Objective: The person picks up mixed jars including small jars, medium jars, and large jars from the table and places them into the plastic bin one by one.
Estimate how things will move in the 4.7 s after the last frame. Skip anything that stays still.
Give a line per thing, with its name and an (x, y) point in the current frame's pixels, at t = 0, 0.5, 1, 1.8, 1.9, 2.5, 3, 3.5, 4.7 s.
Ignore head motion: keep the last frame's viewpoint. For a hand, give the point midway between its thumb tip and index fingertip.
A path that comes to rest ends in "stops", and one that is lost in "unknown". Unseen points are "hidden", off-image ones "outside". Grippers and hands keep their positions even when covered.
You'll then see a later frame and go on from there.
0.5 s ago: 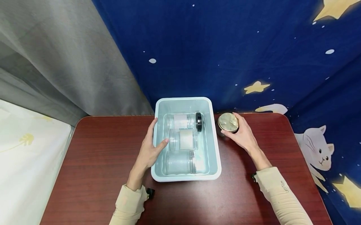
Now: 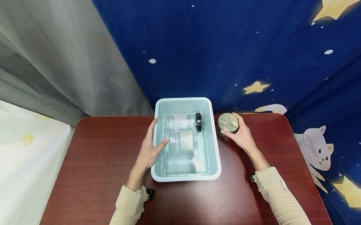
clear jar with gold lid: (227, 124) (227, 125) (229, 125) (233, 122) (233, 122) (236, 119) (235, 118) (235, 116) (224, 113)
right hand: (225, 122) (225, 123) (227, 123) (230, 121) (230, 121) (232, 117) (229, 116) (229, 114) (216, 113)

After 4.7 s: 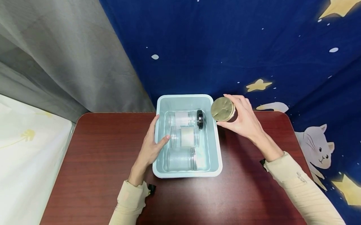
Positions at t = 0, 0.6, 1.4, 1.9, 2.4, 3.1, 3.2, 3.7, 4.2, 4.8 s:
clear jar with gold lid: (226, 111) (220, 110) (210, 108) (203, 109) (192, 113) (186, 114) stops
right hand: (218, 111) (212, 110) (199, 108) (190, 109) (178, 113) (171, 115) stops

